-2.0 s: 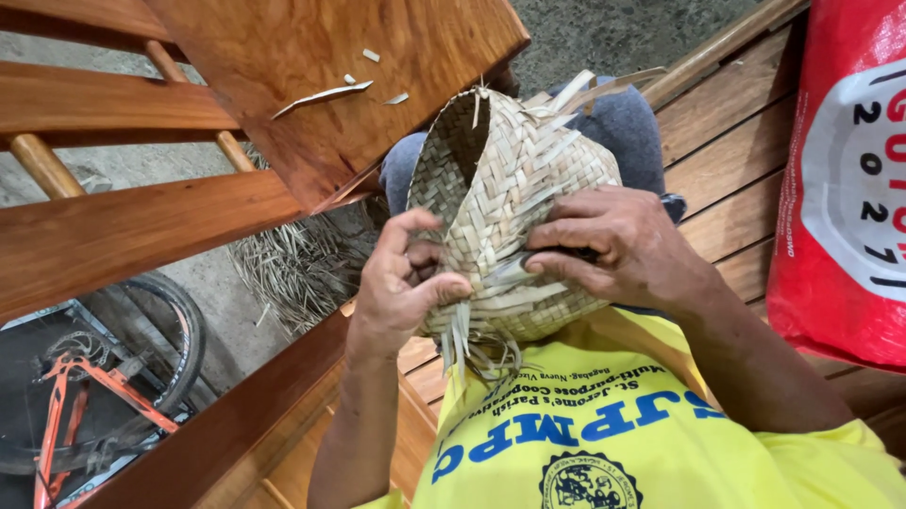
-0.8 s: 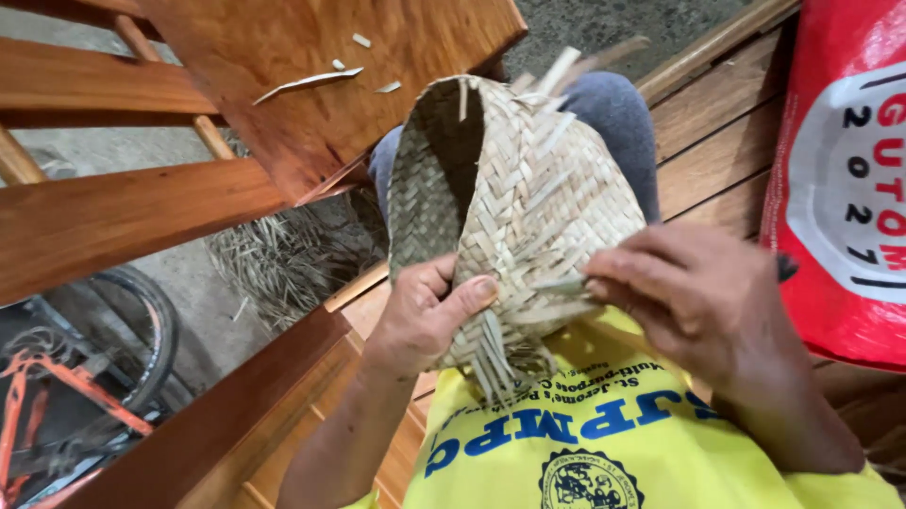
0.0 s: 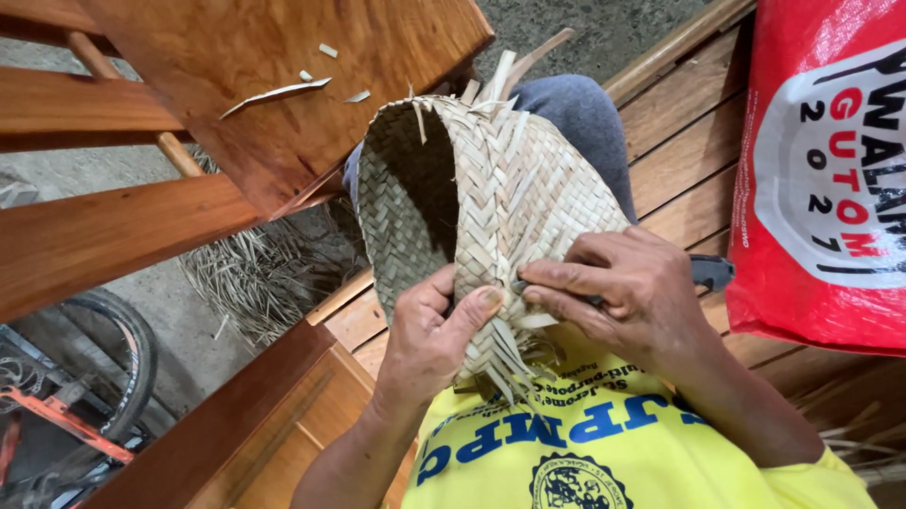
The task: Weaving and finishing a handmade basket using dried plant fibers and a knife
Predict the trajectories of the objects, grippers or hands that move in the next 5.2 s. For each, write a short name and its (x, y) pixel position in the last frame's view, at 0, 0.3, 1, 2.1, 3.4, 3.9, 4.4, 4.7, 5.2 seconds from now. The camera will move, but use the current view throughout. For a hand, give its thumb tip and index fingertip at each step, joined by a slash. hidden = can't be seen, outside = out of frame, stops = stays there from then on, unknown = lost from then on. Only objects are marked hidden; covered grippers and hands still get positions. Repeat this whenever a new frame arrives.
woven palm-leaf basket: (488, 238) (490, 240) (492, 238) (470, 240) (463, 230) (457, 271) (446, 283) (438, 289) (426, 288)
black-handled knife: (630, 286) (621, 281) (610, 269) (658, 270) (561, 266) (543, 290) (504, 323) (508, 324) (489, 343)
left hand: (494, 301)/(499, 301) (501, 303)/(500, 300) (503, 289)/(508, 293) (447, 291)/(460, 246) (444, 304)/(421, 284) (422, 304)/(427, 294) (407, 295)/(411, 257) (426, 307)/(421, 243) (414, 294)/(410, 245)
right hand: (537, 299)/(530, 276) (531, 300)/(531, 276) (525, 285)/(543, 291) (557, 269)/(571, 255) (489, 268)/(492, 256) (492, 293)/(487, 276) (446, 338)/(438, 296) (445, 315)/(448, 306) (445, 372)/(445, 322)

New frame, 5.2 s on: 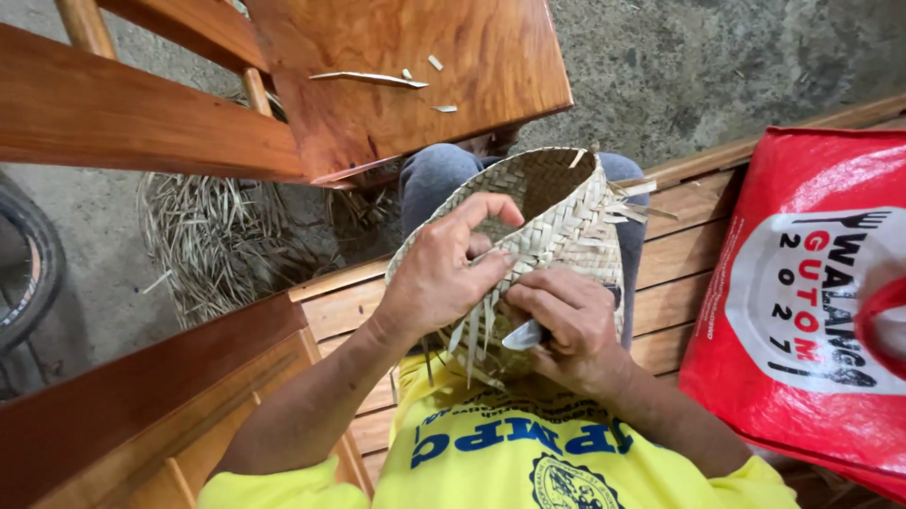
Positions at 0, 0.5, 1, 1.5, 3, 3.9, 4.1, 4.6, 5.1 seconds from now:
woven palm-leaf basket: (517, 257) (530, 255) (540, 253) (552, 250) stops
black-handled knife: (555, 321) (583, 288) (586, 296) (580, 286) (613, 300) (594, 298) (594, 299) (599, 304) (605, 312)
left hand: (502, 260)/(522, 215) (506, 271)/(522, 269) (516, 274)/(505, 275) (520, 281)/(510, 265) (494, 277)/(489, 278) (485, 272)/(486, 269) (491, 270)/(488, 270) (497, 273)/(489, 266) (499, 293)/(494, 274)
right hand: (514, 332)/(510, 297) (530, 269)/(536, 276) (552, 291)/(524, 267) (529, 273)/(524, 264) (526, 284)/(543, 283) (521, 289)/(536, 277) (524, 289)/(539, 278) (530, 292)/(546, 282) (539, 302)/(554, 293)

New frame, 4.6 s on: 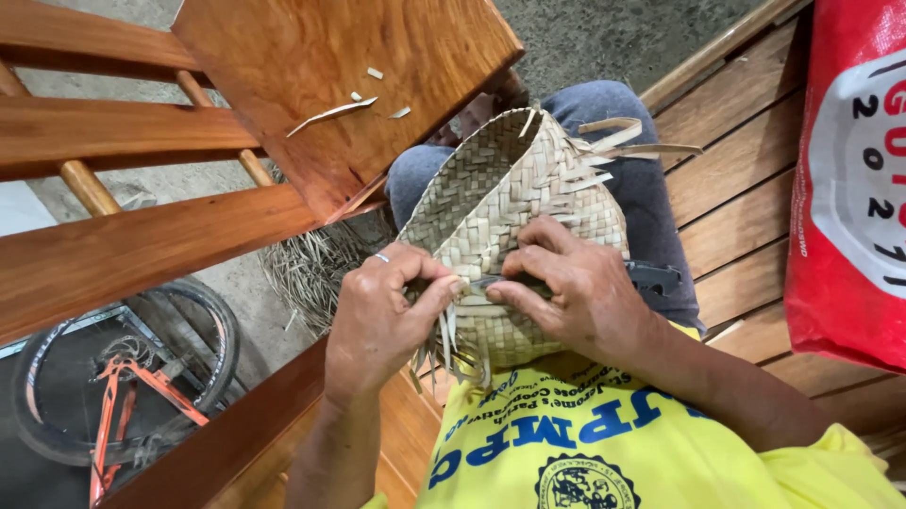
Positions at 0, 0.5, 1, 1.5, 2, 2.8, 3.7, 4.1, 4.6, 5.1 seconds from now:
woven palm-leaf basket: (511, 235) (509, 236) (507, 236) (509, 235) (511, 235) (513, 237) (481, 245) (477, 241) (485, 242) (485, 247)
black-handled knife: (578, 281) (589, 287) (587, 285) (589, 284) (590, 285) (602, 330) (558, 312) (571, 297) (572, 294) (565, 285)
left hand: (452, 285)/(443, 279) (463, 303)/(451, 286) (459, 307)/(455, 292) (467, 305)/(458, 282) (460, 286)/(458, 277) (468, 289)/(469, 271) (489, 292)/(473, 305) (497, 285)/(491, 299) (491, 268)/(482, 308) (486, 283)/(458, 308)
right hand: (496, 292)/(511, 275) (511, 298)/(526, 284) (512, 297)/(527, 281) (516, 293)/(531, 279) (518, 291)/(532, 276) (535, 316)/(531, 299) (501, 283)/(507, 286) (512, 281)/(522, 285) (537, 263)/(536, 266) (511, 271)/(521, 270)

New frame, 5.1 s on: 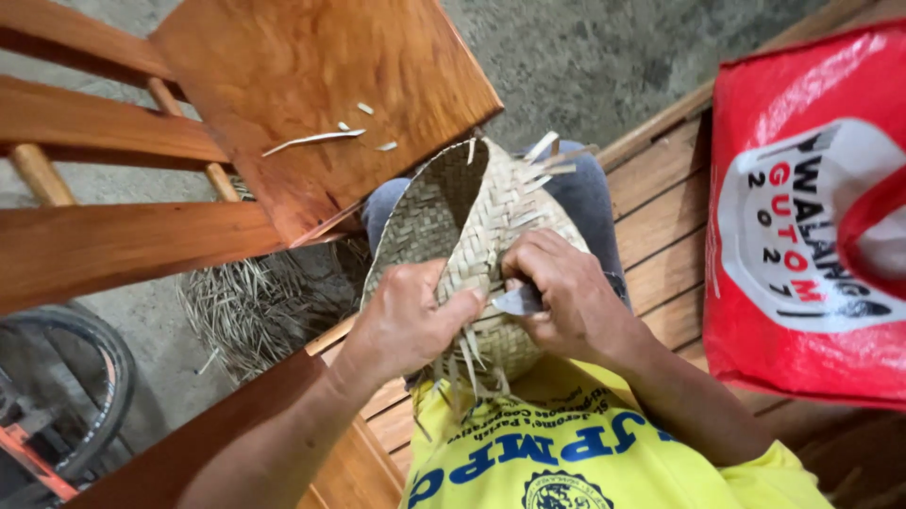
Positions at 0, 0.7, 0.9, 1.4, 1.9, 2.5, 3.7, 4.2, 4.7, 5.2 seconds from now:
woven palm-leaf basket: (481, 259) (457, 268) (459, 271) (462, 274) (464, 269) (471, 264) (492, 251) (482, 249) stops
black-handled knife: (552, 296) (562, 319) (543, 323) (552, 336) (549, 331) (555, 293) (552, 281) (599, 270) stops
left hand: (483, 291)/(455, 316) (445, 315)/(420, 215) (450, 314)/(431, 223) (466, 311)/(462, 261) (468, 305)/(474, 303) (494, 311)/(486, 306) (462, 290)/(455, 288) (450, 299)/(441, 293) (451, 308)/(445, 303) (453, 311)/(447, 308)
right hand: (503, 283)/(513, 281) (503, 307)/(494, 286) (480, 329)/(465, 307) (487, 332)/(485, 323) (491, 328)/(492, 327) (497, 292)/(492, 285) (506, 319)/(500, 280) (505, 292)/(523, 282) (495, 291)/(518, 283) (498, 297)/(516, 287)

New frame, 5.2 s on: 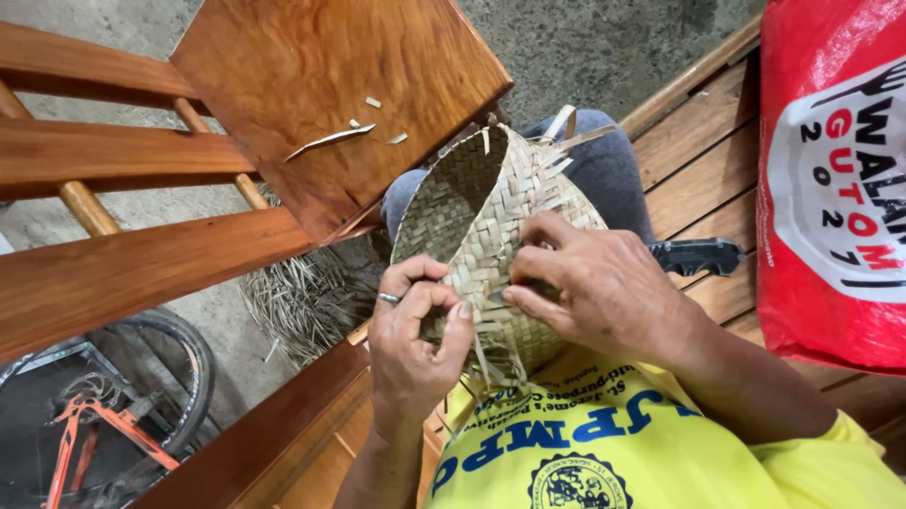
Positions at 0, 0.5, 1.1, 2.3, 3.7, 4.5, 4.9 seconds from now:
black-handled knife: (620, 271) (605, 275) (580, 277) (605, 279) (580, 315) (576, 322) (563, 330)
left hand: (465, 313)/(457, 310) (465, 312)/(459, 309) (470, 298)/(460, 303) (475, 313)/(465, 294) (509, 301)/(491, 314) (495, 270)/(511, 280) (495, 285)/(494, 235)
right hand: (512, 295)/(532, 284) (508, 298)/(524, 285) (505, 288)/(513, 285) (527, 308)/(540, 292) (514, 299)/(523, 284) (525, 296)/(524, 297) (528, 294)/(529, 298)

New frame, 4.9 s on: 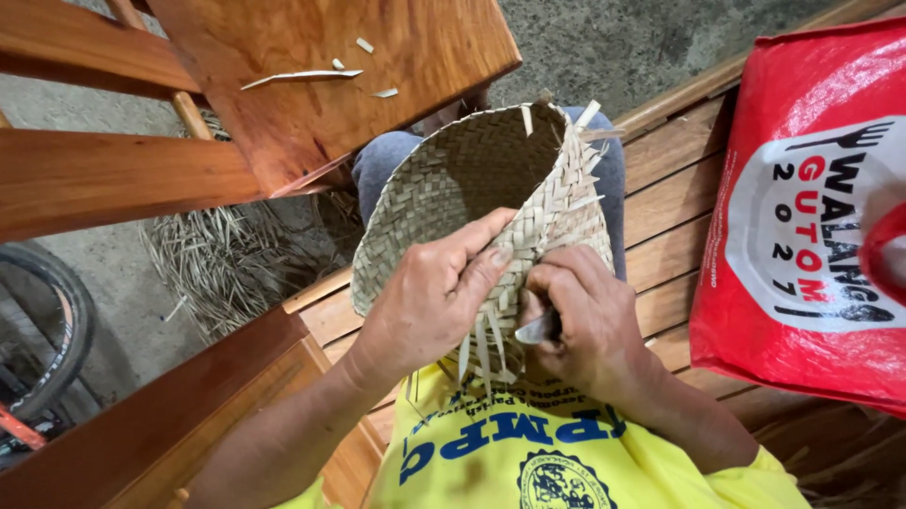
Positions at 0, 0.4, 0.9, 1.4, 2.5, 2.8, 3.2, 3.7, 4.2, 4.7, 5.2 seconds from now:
woven palm-leaf basket: (488, 230) (484, 230) (474, 233) (477, 240) (482, 246) (487, 246) (490, 242) (494, 243) (500, 237) (517, 234) (522, 236)
black-handled knife: (559, 320) (569, 300) (564, 276) (583, 263) (567, 313) (567, 320) (581, 320) (611, 267) (579, 286) (588, 278) (605, 273)
left hand: (500, 263)/(503, 212) (491, 262)/(506, 209) (474, 278)/(494, 174) (470, 298)/(485, 198) (492, 258)/(509, 184) (496, 281)/(507, 186) (482, 268)/(509, 269) (496, 278)/(490, 284) (496, 281)/(484, 274) (479, 266)/(469, 267) (475, 267)/(463, 272)
right hand: (529, 279)/(529, 283) (539, 270)/(542, 278) (532, 279)/(536, 263) (548, 260)/(551, 253) (516, 322)/(510, 273) (512, 353)/(504, 293) (523, 299)/(523, 285) (549, 256)/(542, 250) (531, 267)/(517, 254) (535, 262)/(532, 257) (563, 315)/(547, 261)

